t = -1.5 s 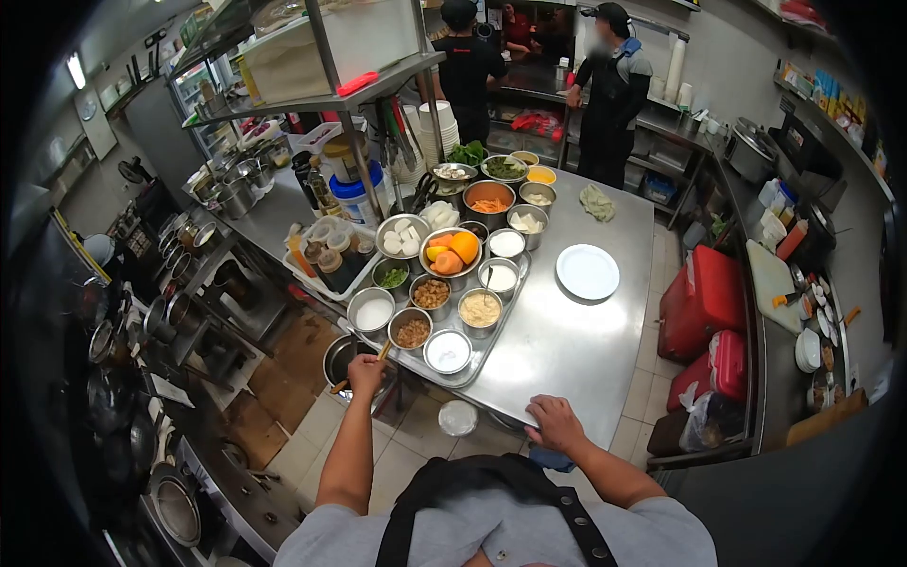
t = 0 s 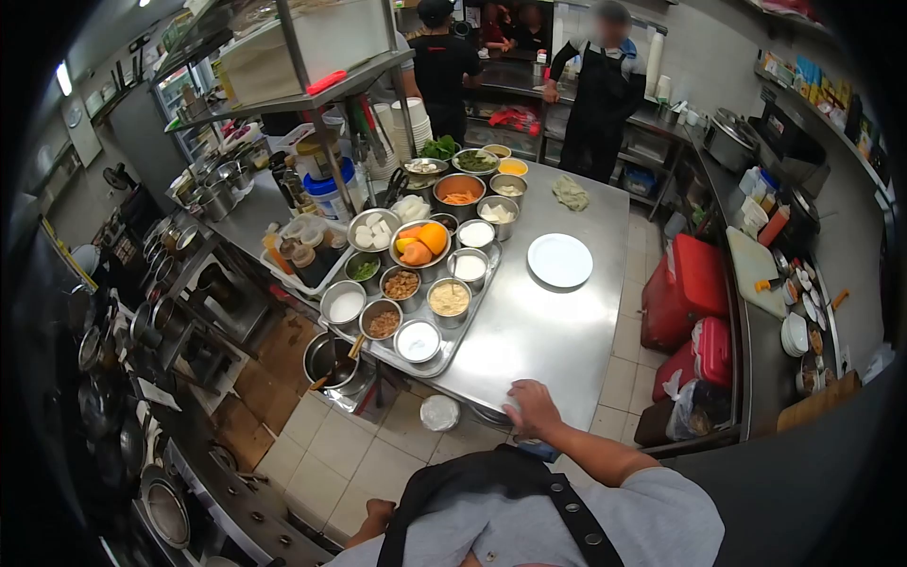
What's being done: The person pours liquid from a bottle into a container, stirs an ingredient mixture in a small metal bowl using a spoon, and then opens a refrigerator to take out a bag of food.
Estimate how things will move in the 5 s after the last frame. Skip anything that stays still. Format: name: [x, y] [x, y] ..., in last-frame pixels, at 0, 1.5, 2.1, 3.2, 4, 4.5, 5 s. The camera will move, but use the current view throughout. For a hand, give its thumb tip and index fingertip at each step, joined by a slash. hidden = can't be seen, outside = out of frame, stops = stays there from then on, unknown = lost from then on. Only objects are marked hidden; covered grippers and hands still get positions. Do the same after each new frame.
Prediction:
left hand: [395, 500]/[395, 506] outside outside outside outside outside outside

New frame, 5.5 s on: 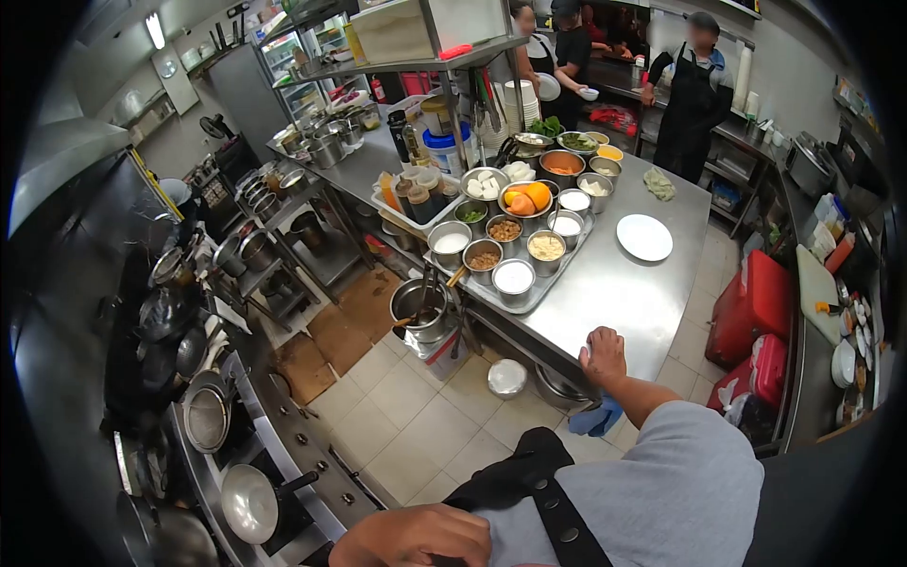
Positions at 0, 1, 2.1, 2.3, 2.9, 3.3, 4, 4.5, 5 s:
left hand: outside [774, 561]/[759, 545] unknown
right hand: [584, 351]/[591, 341] [591, 350]/[597, 341] [591, 352]/[595, 342] [591, 352]/[596, 343] [589, 350]/[594, 344] [587, 350]/[593, 343] [584, 349]/[589, 342] [542, 348]/[539, 341] [436, 416]/[437, 415]

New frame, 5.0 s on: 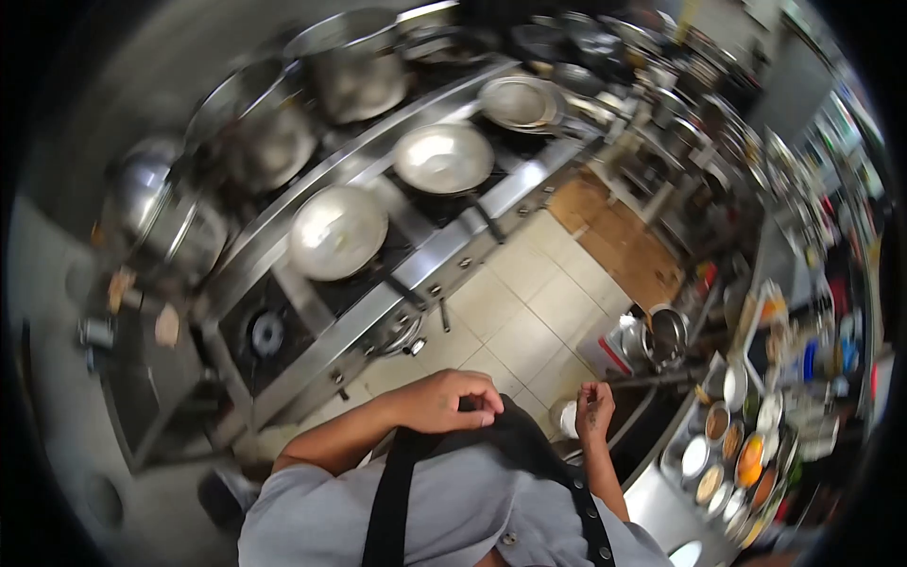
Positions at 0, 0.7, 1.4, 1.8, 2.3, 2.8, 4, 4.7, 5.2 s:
left hand: [490, 421]/[496, 412] [356, 421]/[348, 425] [362, 455]/[366, 457] [315, 508]/[315, 506] unknown
right hand: [584, 389]/[585, 390] [520, 367]/[535, 372] [394, 328]/[412, 319] [288, 470]/[277, 456] outside [274, 536]/[277, 530] unknown

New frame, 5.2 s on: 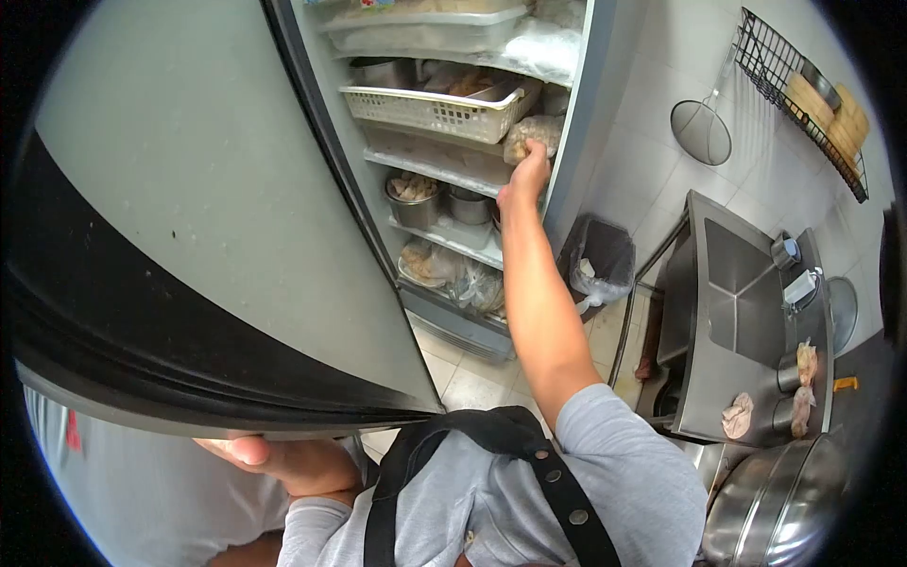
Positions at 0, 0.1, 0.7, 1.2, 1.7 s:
gray refrigerator door: [213, 241] [214, 248] [238, 273] [237, 290] [230, 271]
clear plastic bag of food: [533, 137] [526, 159] [511, 226] [480, 245] [425, 274]
left hand: [243, 451]/[196, 376] [240, 451]/[197, 379] [182, 433]/[163, 391] [112, 412]/[114, 399] [169, 458]/[162, 446]
right hand: [528, 138]/[526, 138] [523, 165]/[527, 156] [527, 232]/[510, 219] [527, 241]/[492, 234] [478, 256]/[454, 263]

